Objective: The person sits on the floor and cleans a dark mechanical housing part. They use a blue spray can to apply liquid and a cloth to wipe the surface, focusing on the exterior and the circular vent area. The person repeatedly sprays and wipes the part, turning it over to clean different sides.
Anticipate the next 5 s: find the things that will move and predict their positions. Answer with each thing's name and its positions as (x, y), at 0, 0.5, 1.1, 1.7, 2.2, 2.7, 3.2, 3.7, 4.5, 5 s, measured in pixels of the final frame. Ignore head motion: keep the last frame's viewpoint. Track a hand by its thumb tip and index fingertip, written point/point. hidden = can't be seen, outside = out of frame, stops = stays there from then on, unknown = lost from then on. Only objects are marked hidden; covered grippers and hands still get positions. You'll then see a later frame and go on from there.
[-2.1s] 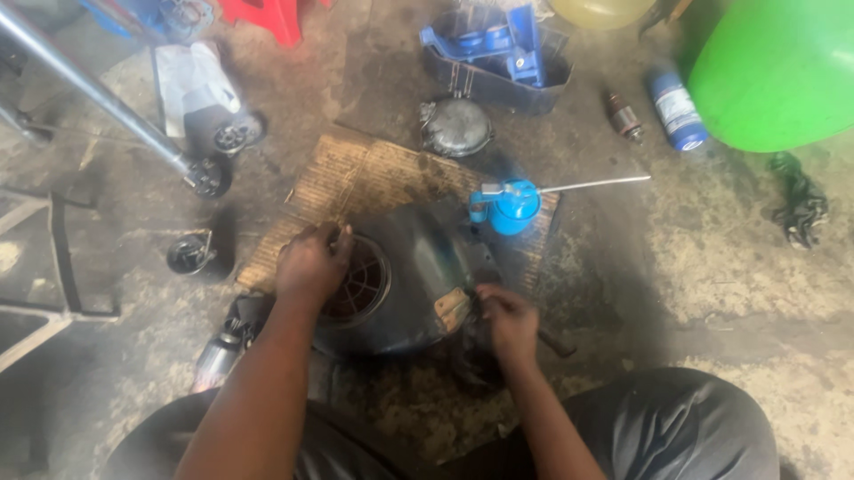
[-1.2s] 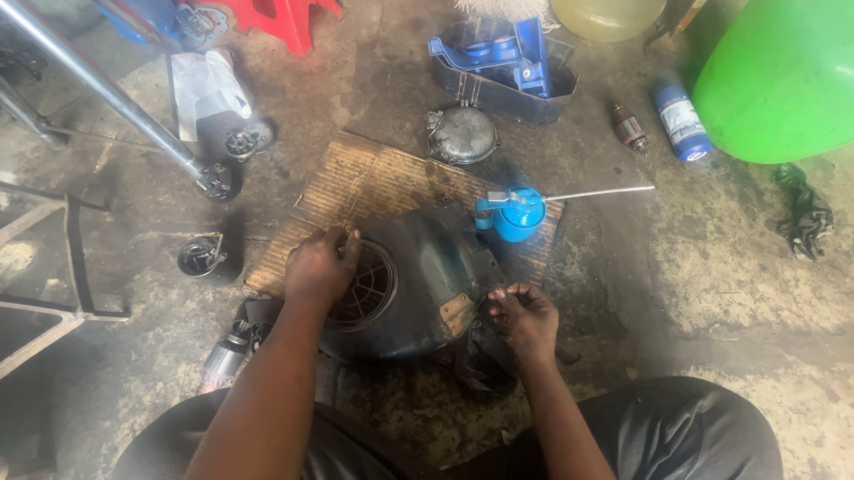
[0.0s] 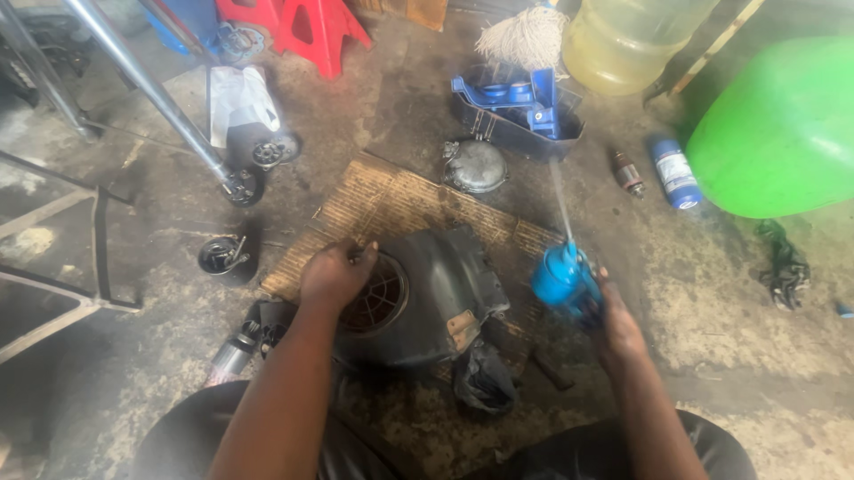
dark housing with circular vent: (414, 297) (388, 289) (384, 293) (381, 287) (384, 286) (387, 293) (405, 313) stops
blue oil can with long spout: (563, 279) (544, 367) (510, 387) (506, 386) (511, 382) (561, 288) stops
dark grey cloth: (483, 379) (483, 379) (483, 379) (483, 379) (483, 379) (483, 379) (493, 376) (557, 429) (496, 442) (540, 397)
left hand: (376, 246)/(355, 245) (320, 226)/(289, 244) (315, 230)/(309, 251) (313, 230)/(312, 258) (314, 229)/(309, 256) (312, 232)/(310, 257) (314, 238)/(268, 229) (544, 400)/(537, 376) (507, 386)/(514, 355) (475, 322)/(474, 325)
right hand: (606, 275)/(586, 276) (609, 374)/(574, 368) (546, 376)/(545, 412) (538, 375)/(537, 408) (559, 372)/(557, 405) (587, 301)/(567, 313) (501, 352)/(511, 338) (544, 370)/(543, 372) (532, 407)/(524, 331) (537, 363)/(519, 349)

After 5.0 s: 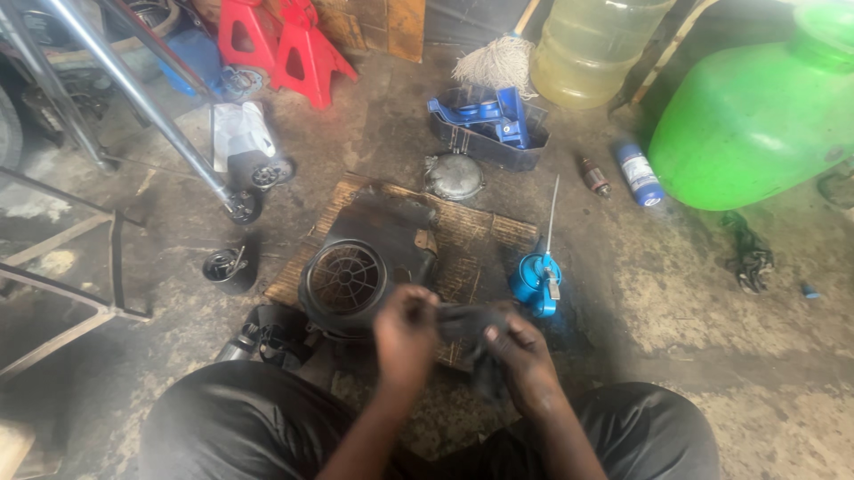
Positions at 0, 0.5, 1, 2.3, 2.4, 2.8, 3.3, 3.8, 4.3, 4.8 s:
dark housing with circular vent: (368, 264) (368, 264) (357, 265) (356, 259) (357, 258) (360, 263) (382, 271) (384, 257) (385, 259) (380, 244)
dark grey cloth: (478, 340) (476, 365) (414, 294) (360, 256) (362, 264) (355, 307) (461, 337) (474, 314) (443, 230) (435, 267)
left hand: (436, 299)/(436, 300) (467, 440)/(461, 406) (326, 244)/(319, 237) (338, 248)/(328, 258) (337, 248)/(328, 257) (336, 253)/(325, 263) (345, 269)/(336, 299) (360, 258)/(334, 272) (364, 269)/(335, 273) (359, 259)/(334, 268)
right hand: (489, 329)/(476, 320) (492, 324)/(487, 329) (439, 304)/(448, 297) (427, 289)/(406, 273) (423, 295)/(401, 280) (396, 331)/(383, 312) (486, 298)/(489, 279) (478, 304)/(476, 289) (453, 245)/(444, 234) (451, 288)/(442, 281)

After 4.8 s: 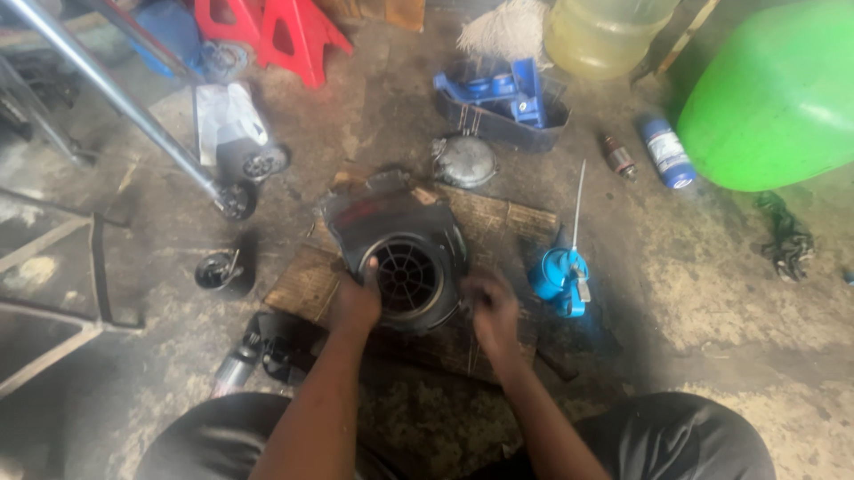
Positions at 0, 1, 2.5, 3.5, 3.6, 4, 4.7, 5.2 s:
dark grey cloth: (472, 300) (460, 250) (502, 287) (495, 291) (494, 264) (507, 284) (486, 289) (497, 252)
left hand: (374, 265)/(347, 272) (384, 265)/(357, 271) (428, 269)/(428, 314) (435, 291)/(425, 284) (434, 289)/(429, 296) (435, 283)/(425, 269) (431, 275)/(436, 309) (434, 282)/(435, 308)
right hand: (478, 293)/(467, 286) (474, 253)/(444, 246) (504, 285)/(500, 269) (493, 290)/(495, 275) (491, 261)/(492, 247) (497, 281)/(501, 271) (482, 289)/(481, 269) (493, 248)/(494, 238)

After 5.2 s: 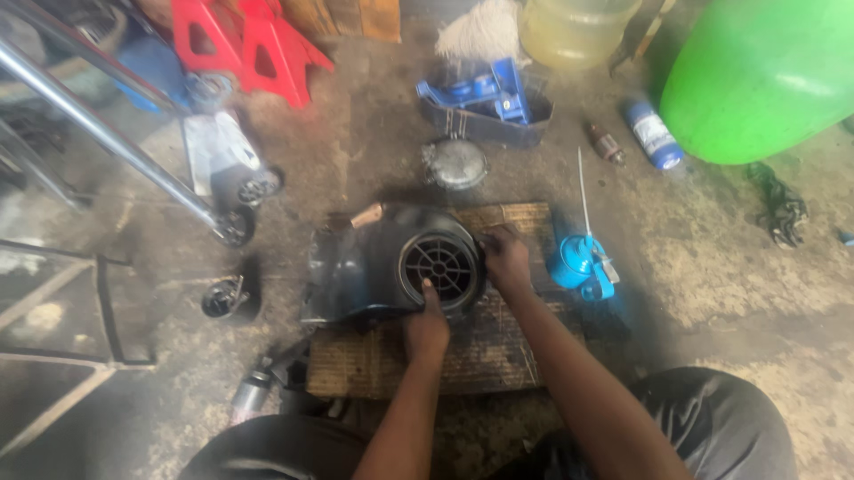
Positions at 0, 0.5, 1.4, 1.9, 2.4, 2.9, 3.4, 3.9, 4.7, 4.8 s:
dark housing with circular vent: (395, 264) (390, 258) (384, 254) (390, 262) (392, 268) (386, 266) (387, 260) (379, 258) (389, 258) (389, 258)
dark grey cloth: (490, 247) (444, 207) (420, 196) (374, 220) (356, 219) (383, 218) (401, 207) (359, 204) (361, 206) (379, 203)
left hand: (431, 283)/(434, 309) (429, 276)/(439, 313) (426, 269)/(428, 300) (434, 279)/(422, 312) (436, 282)/(412, 317) (437, 283)/(400, 321) (430, 277)/(401, 312) (427, 278)/(389, 308) (433, 276)/(393, 307) (432, 276)/(397, 306)
right hand: (485, 243)/(485, 233) (436, 211)/(433, 203) (418, 195)/(415, 188) (385, 229)/(370, 222) (362, 236)/(354, 233) (376, 225)/(376, 222) (399, 205)/(392, 198) (372, 219)/(349, 206) (373, 221)/(356, 213) (395, 211)/(371, 200)

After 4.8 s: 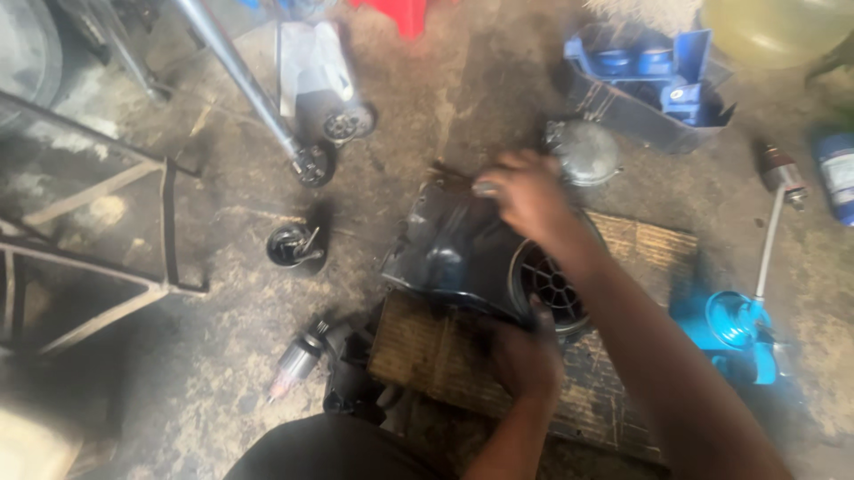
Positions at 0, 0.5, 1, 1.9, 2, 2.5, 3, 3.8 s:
dark housing with circular vent: (488, 259) (493, 254) (496, 250) (482, 261) (491, 270) (528, 314) (549, 328) (547, 304)
dark grey cloth: (491, 188) (503, 234) (465, 242) (487, 264) (484, 280) (545, 328) (541, 327) (555, 336)
left hand: (539, 297)/(482, 314) (543, 296)/(480, 310) (543, 302)/(486, 315) (539, 314)/(495, 323) (545, 319)/(503, 325) (607, 386)/(573, 376) (512, 354)/(478, 319) (470, 354)/(451, 256)
right hand: (508, 202)/(483, 183) (516, 240)/(490, 228) (481, 262)/(448, 249) (489, 275)/(471, 259) (487, 289)/(468, 269) (536, 341)/(522, 322) (538, 339)/(528, 318) (551, 348)/(537, 321)

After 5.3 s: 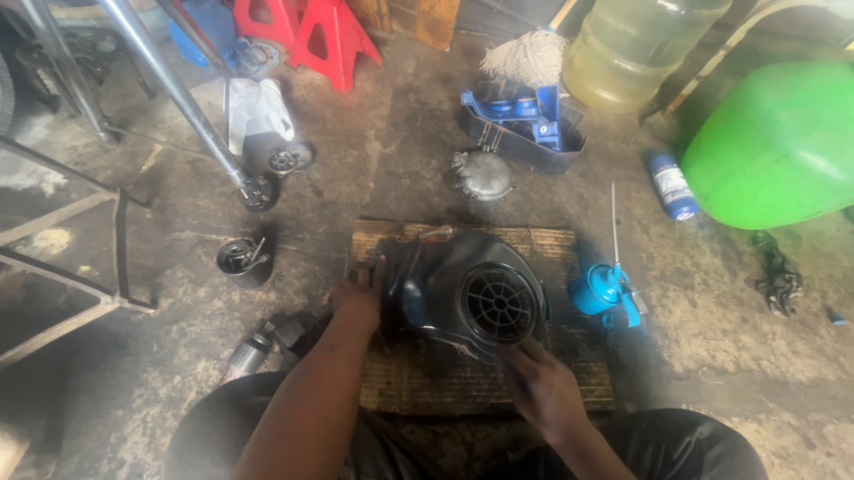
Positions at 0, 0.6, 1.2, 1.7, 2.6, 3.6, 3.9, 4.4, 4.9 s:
blue oil can with long spout: (602, 291) (602, 291) (602, 291) (602, 291) (648, 300) (665, 310) (667, 309) (640, 324) (640, 324)
dark grey cloth: (514, 355) (496, 353) (441, 304) (474, 301) (484, 305) (484, 305) (484, 305) (465, 296) (578, 290)
left hand: (375, 321)/(381, 257) (381, 326)/(382, 254) (372, 308)/(379, 257) (375, 308)/(378, 255) (642, 281)/(608, 293) (444, 312)/(461, 238) (366, 342)/(349, 271) (378, 340)/(366, 316) (401, 331)/(352, 256)
right hand: (506, 369)/(495, 343) (503, 369)/(487, 342) (440, 330)/(424, 298) (462, 267)/(471, 240) (705, 298)/(702, 300) (646, 298)/(647, 295) (630, 295)/(633, 292) (470, 327)/(466, 296) (585, 292)/(589, 267)

